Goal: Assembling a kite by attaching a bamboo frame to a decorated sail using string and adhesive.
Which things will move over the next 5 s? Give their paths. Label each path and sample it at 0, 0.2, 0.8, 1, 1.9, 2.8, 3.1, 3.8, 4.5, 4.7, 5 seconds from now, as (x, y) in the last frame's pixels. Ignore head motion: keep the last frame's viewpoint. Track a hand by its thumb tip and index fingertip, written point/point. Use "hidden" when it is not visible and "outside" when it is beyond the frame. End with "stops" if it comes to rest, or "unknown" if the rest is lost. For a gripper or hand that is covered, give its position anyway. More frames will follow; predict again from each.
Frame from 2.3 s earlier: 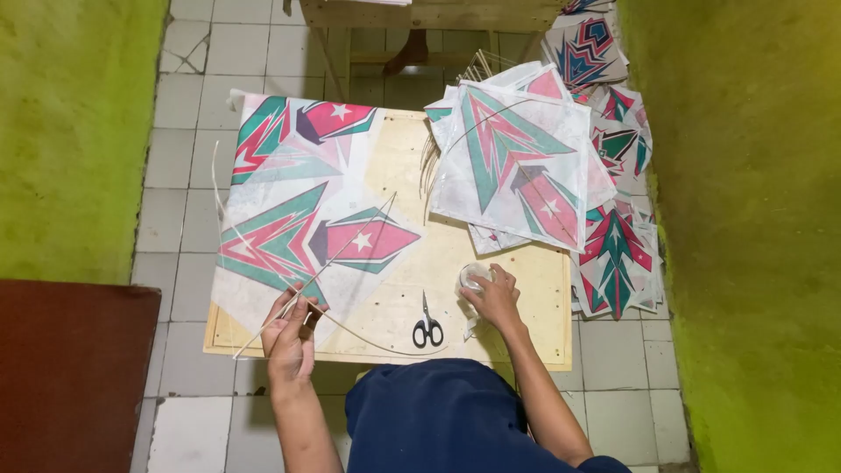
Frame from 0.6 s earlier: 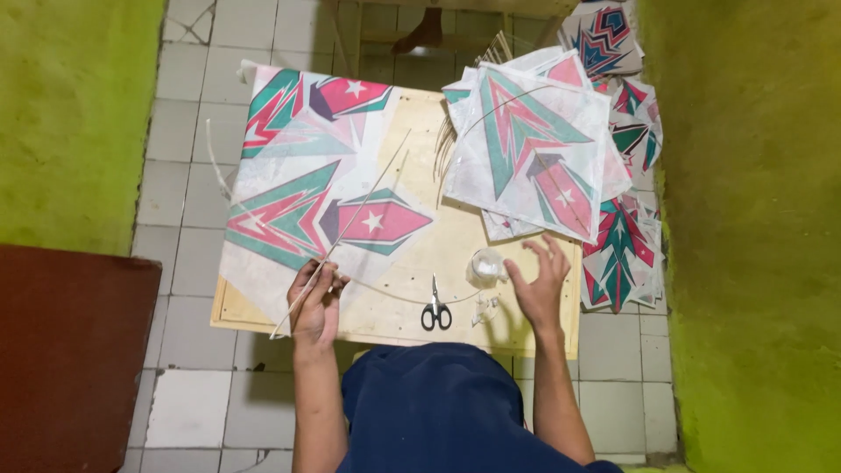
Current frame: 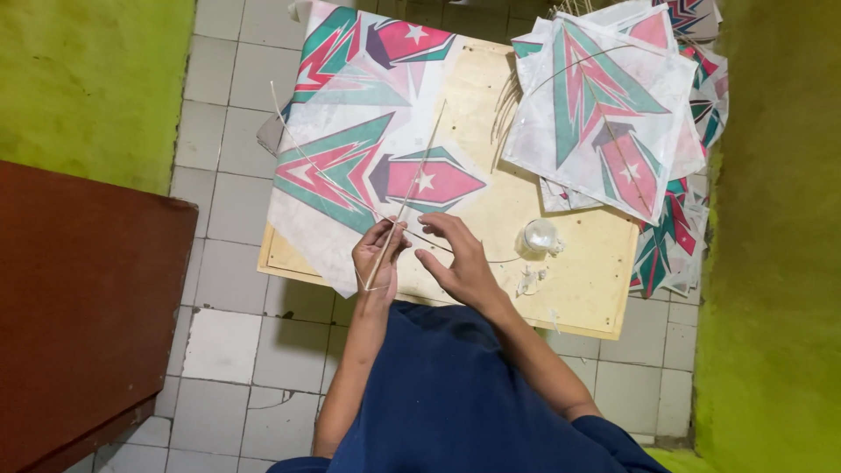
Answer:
left hand: (400, 228)/(394, 218) (399, 228)/(393, 218) (380, 222)/(382, 218) stops
right hand: (416, 251)/(419, 218) (412, 240)/(407, 213) (406, 244)/(395, 225) (406, 244)/(393, 224) (405, 246)/(392, 223) (388, 250)/(389, 232) (386, 247)/(392, 223) (397, 255)/(398, 233) (400, 261)/(402, 235) (408, 264)/(417, 248) (392, 264)/(391, 232)

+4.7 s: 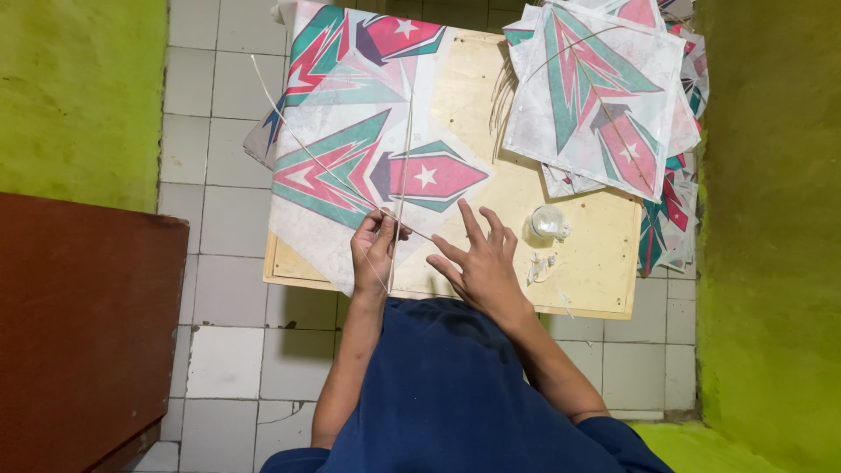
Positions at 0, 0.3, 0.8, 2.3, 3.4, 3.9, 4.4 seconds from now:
bamboo kite frame with string: (398, 222) (400, 221) (394, 219) (416, 221) (413, 222) (411, 220) (407, 218)
left hand: (389, 217)/(392, 215) (389, 215)/(392, 213) (385, 214)/(389, 213) (399, 304)/(376, 212) (398, 302)/(377, 209) (393, 300)/(376, 206) (387, 294)/(372, 203)
right hand: (429, 260)/(435, 242) (412, 261)/(408, 228) (439, 257)/(434, 240) (468, 241)/(462, 225) (457, 274)/(447, 236) (461, 262)/(453, 245) (464, 269)/(447, 235)

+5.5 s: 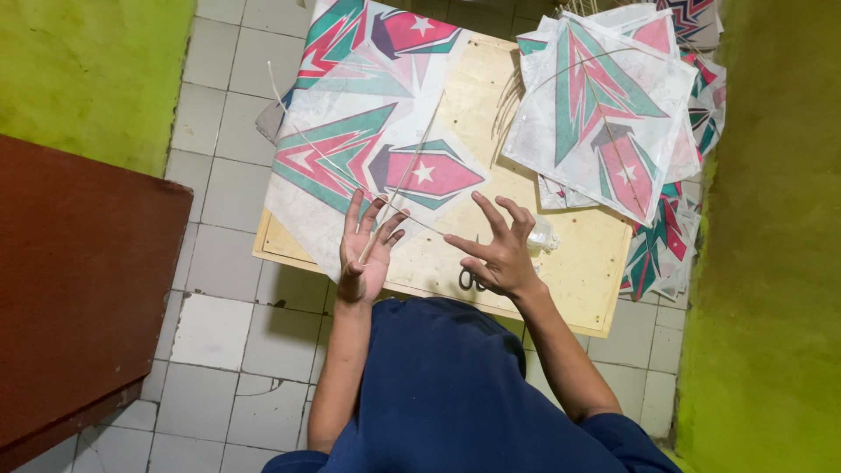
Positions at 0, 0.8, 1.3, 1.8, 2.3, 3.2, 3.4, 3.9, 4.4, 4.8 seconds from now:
bamboo kite frame with string: (389, 206) (383, 203) (384, 205) (378, 204) (380, 205) (377, 209) (369, 195) (338, 192) (342, 182) (345, 184)
left hand: (356, 275)/(359, 190) (327, 272)/(352, 189) (330, 274)/(352, 192) (320, 269)/(346, 193) (316, 271)/(345, 194) (308, 265)/(345, 184) (291, 254)/(333, 176) (263, 237)/(308, 167) (264, 225)/(319, 160) (270, 231)/(325, 165)
right hand: (459, 266)/(445, 239) (526, 246)/(540, 237) (512, 246)/(532, 232) (512, 245)/(523, 235) (515, 233)/(525, 237) (519, 237)/(542, 234) (554, 228)/(567, 232) (580, 248)/(593, 255) (573, 259)/(588, 266) (568, 256)/(584, 261)

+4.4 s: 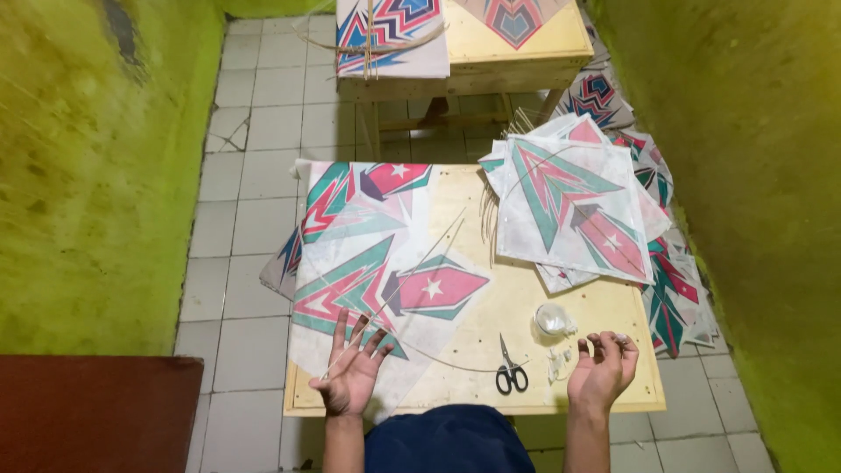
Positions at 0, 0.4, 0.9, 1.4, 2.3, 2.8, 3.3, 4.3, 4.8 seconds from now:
left hand: (313, 384)/(347, 307) (320, 388)/(353, 310) (341, 382)/(362, 306) (334, 388)/(355, 310) (338, 390)/(358, 312) (342, 387)/(363, 309) (340, 385)/(360, 307) (336, 387)/(356, 306) (333, 390)/(355, 307)
right hand: (600, 336)/(616, 339) (594, 335)/(610, 336) (450, 354)/(452, 324) (439, 369)/(433, 344) (444, 364)/(435, 341) (444, 366)/(437, 343) (444, 365)/(434, 344) (433, 363)/(421, 343) (448, 364)/(439, 339)

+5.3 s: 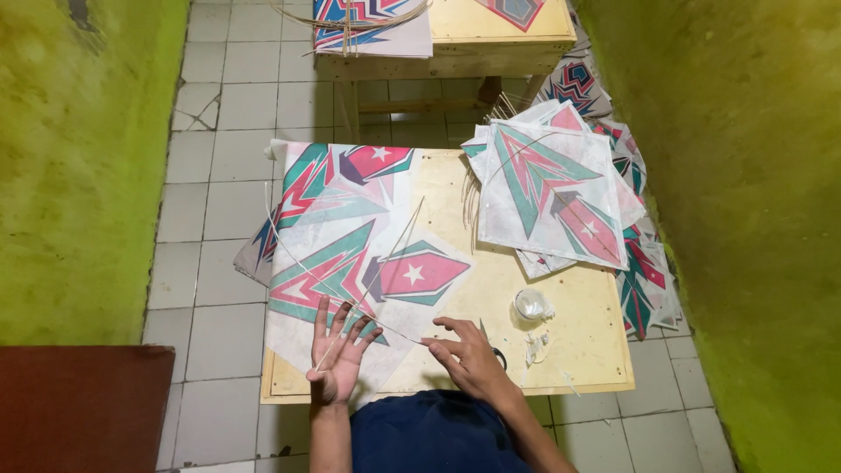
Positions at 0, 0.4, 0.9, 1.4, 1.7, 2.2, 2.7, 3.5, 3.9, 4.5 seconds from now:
bamboo kite frame with string: (360, 313) (364, 311) (362, 313) (358, 317) (358, 316) (359, 313) (352, 309) (353, 304) (355, 297) (362, 297)
left hand: (310, 381)/(327, 295) (318, 380)/(333, 295) (314, 381)/(332, 298) (308, 380)/(329, 300) (306, 379)/(328, 299) (312, 380)/(332, 298) (287, 373)/(319, 293) (298, 370)/(324, 291) (304, 367)/(329, 287) (314, 366)/(338, 287)
right hand: (434, 346)/(421, 341) (415, 354)/(400, 331) (437, 359)/(429, 346) (429, 371)/(422, 346) (434, 365)/(433, 340) (431, 361)/(430, 350) (412, 364)/(413, 326) (412, 373)/(414, 332) (388, 374)/(380, 319) (422, 390)/(403, 325)

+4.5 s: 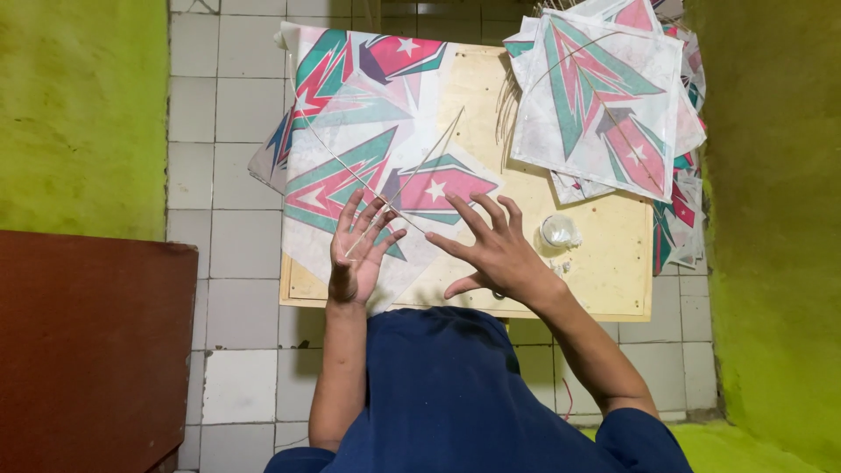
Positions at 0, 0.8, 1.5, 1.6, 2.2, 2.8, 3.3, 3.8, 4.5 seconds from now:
bamboo kite frame with string: (385, 204) (385, 212) (384, 208) (388, 208) (394, 212) (395, 214) (400, 219) (423, 234) (435, 250)
left hand: (333, 271)/(358, 192) (333, 272)/(353, 197) (349, 275)/(360, 196) (352, 275)/(362, 196) (357, 276)/(365, 195) (327, 287)/(376, 198) (334, 295)/(377, 208) (378, 316)/(400, 225) (414, 340)/(400, 247)
right hand: (443, 302)/(427, 237) (422, 290)/(406, 227) (425, 289)/(407, 230) (425, 285)/(411, 228) (455, 265)/(436, 226) (604, 215)/(633, 188) (540, 240)/(554, 226) (544, 235)/(557, 230) (548, 238)/(562, 235)

